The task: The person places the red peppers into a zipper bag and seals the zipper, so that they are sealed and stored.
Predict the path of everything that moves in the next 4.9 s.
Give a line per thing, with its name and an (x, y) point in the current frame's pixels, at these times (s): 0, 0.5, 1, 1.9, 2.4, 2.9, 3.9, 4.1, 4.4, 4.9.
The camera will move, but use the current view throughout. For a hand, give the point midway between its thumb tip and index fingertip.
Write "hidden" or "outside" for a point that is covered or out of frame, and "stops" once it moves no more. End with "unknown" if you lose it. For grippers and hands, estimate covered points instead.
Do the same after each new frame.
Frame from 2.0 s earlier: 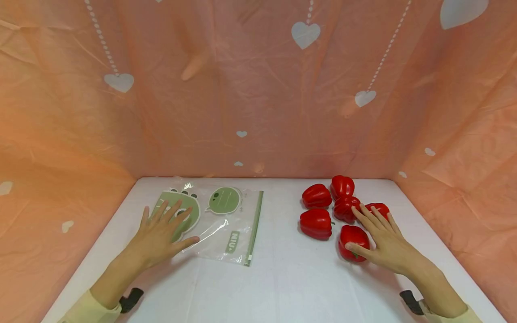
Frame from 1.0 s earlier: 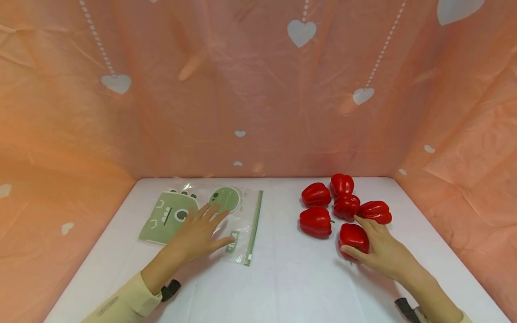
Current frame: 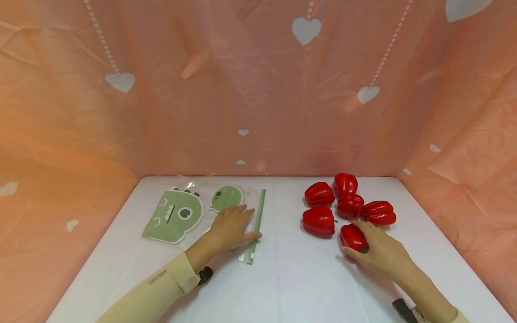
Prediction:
red bell pepper: (354, 240) (349, 242) (340, 245) (313, 237) (297, 230) (281, 224) (258, 212) stops
left hand: (254, 223) (257, 225) (252, 227) (239, 228) (237, 228) (234, 229) (237, 228) (237, 227) (236, 221) (234, 212)
right hand: (344, 240) (341, 243) (336, 247) (313, 239) (298, 233) (283, 226) (261, 213) stops

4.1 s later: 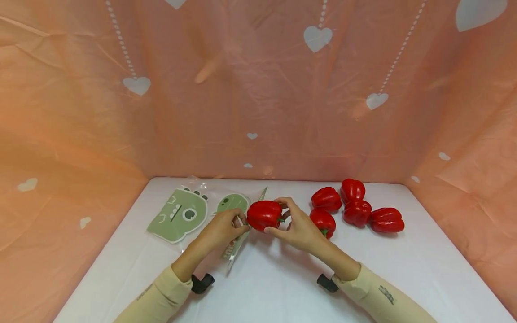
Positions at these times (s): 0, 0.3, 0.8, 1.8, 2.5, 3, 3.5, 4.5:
red bell pepper: (265, 215) (266, 216) (264, 217) (253, 216) (246, 214) (246, 213) (243, 214) hidden
left hand: (244, 229) (243, 224) (242, 214) (242, 216) (241, 216) (239, 208) (241, 209) (233, 215)
right hand: (267, 216) (269, 217) (268, 217) (258, 216) (248, 214) (248, 213) (241, 213) (264, 220)

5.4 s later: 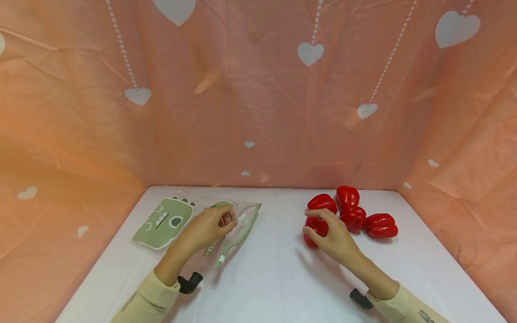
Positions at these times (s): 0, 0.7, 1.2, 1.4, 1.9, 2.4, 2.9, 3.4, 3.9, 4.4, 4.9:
red bell pepper: (316, 231) (317, 231) (314, 230) (311, 230) (305, 229) (294, 228) (278, 222) (259, 222) (252, 220) (248, 219) (246, 217)
right hand: (302, 224) (317, 229) (314, 233) (311, 232) (307, 229) (298, 227) (282, 223) (264, 221) (257, 218) (253, 218) (250, 216)

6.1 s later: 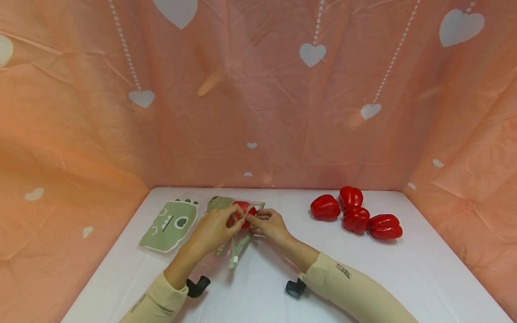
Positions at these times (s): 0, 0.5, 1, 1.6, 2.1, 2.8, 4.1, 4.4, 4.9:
red bell pepper: (244, 214) (237, 211) stops
right hand: (248, 215) (244, 218) (242, 221) (259, 222) (281, 219) (307, 213) (324, 200) (324, 202) (326, 204)

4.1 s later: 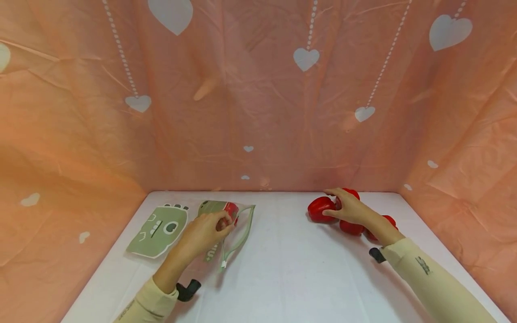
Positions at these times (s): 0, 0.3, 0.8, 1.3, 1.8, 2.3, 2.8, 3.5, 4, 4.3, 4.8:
red bell pepper: (322, 210) (322, 210) (322, 209) (321, 211) (312, 213) (299, 214) (287, 219) (266, 225) (252, 232) (246, 234) (242, 238)
right hand: (321, 202) (321, 204) (323, 206) (324, 208) (315, 212) (303, 214) (292, 219) (271, 225) (256, 230) (251, 232) (247, 237)

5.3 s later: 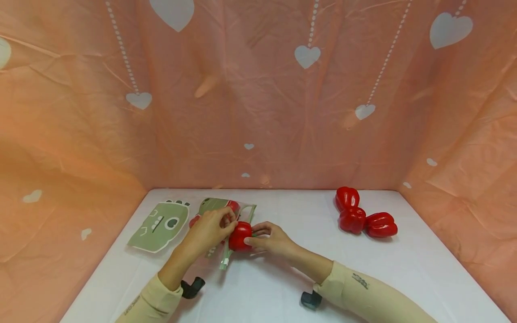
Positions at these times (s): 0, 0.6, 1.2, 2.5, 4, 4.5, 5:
red bell pepper: (240, 236) (236, 236) (232, 238) (220, 242) (216, 244) stops
right hand: (246, 236) (242, 235) (239, 236) (229, 241) (322, 215) (340, 213) (349, 215)

